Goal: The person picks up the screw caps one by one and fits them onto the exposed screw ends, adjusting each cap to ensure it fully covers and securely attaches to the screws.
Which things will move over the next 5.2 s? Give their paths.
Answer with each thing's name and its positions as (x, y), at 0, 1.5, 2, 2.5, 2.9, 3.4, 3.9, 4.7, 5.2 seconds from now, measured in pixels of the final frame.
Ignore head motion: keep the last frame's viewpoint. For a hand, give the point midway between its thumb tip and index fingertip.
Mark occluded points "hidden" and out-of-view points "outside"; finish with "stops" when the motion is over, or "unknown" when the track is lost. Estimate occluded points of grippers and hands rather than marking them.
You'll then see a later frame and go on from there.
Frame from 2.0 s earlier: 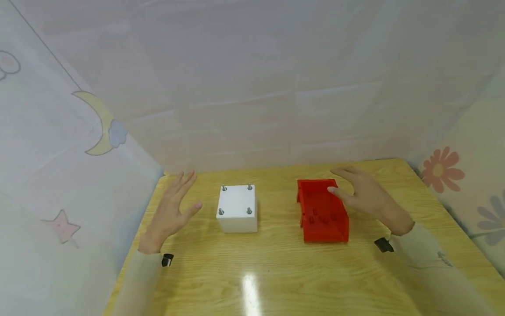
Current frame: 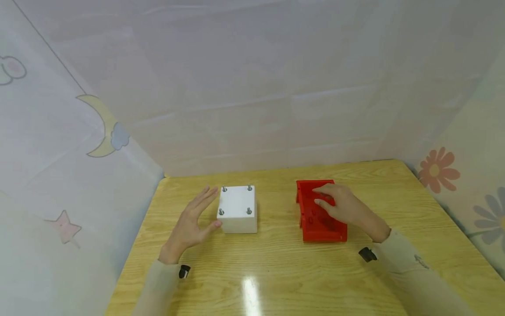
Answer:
left hand: (224, 208) (232, 212) stops
right hand: (320, 198) (316, 206) (315, 206) (314, 205) (317, 211) (318, 215) (319, 216) (319, 212) (320, 208)

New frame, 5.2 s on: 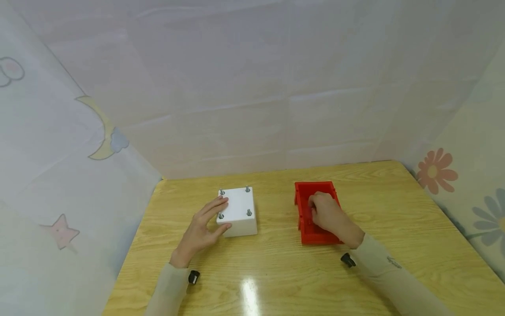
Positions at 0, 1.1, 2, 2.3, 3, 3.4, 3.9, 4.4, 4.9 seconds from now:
small red screw cap: hidden (312, 201) (307, 199) (305, 199) (300, 199) (299, 199) (298, 198) stops
right hand: (318, 210) (319, 203) (312, 201) (311, 201) (306, 202) (304, 202) (304, 200) (303, 200) (300, 200)

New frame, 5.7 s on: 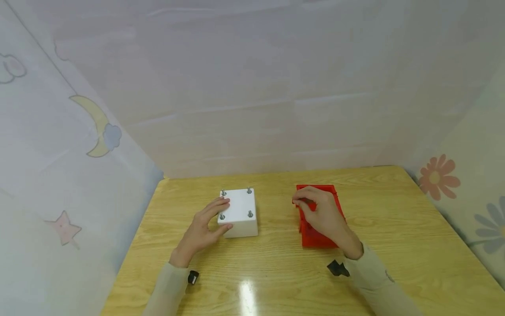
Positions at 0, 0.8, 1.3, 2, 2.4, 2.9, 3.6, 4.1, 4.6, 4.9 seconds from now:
small red screw cap: (294, 203) (288, 202) (287, 202) (283, 201) (280, 202) (278, 201) (275, 202) (272, 202) stops
right hand: (299, 204) (293, 204) (291, 204) (288, 202) (285, 202) (283, 202) (279, 203) (276, 204) stops

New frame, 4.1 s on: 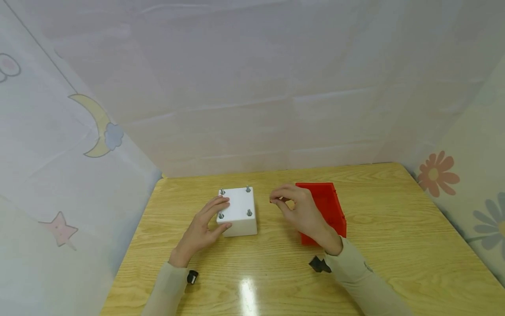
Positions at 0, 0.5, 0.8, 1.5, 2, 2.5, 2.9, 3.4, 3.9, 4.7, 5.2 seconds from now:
small red screw cap: (271, 201) (269, 201) (268, 201) (265, 200) (263, 201) (263, 201) (261, 202) (260, 203) (258, 204) stops
right hand: (275, 203) (274, 202) (273, 202) (269, 202) (268, 202) (267, 203) (266, 203) (265, 203) (262, 205) stops

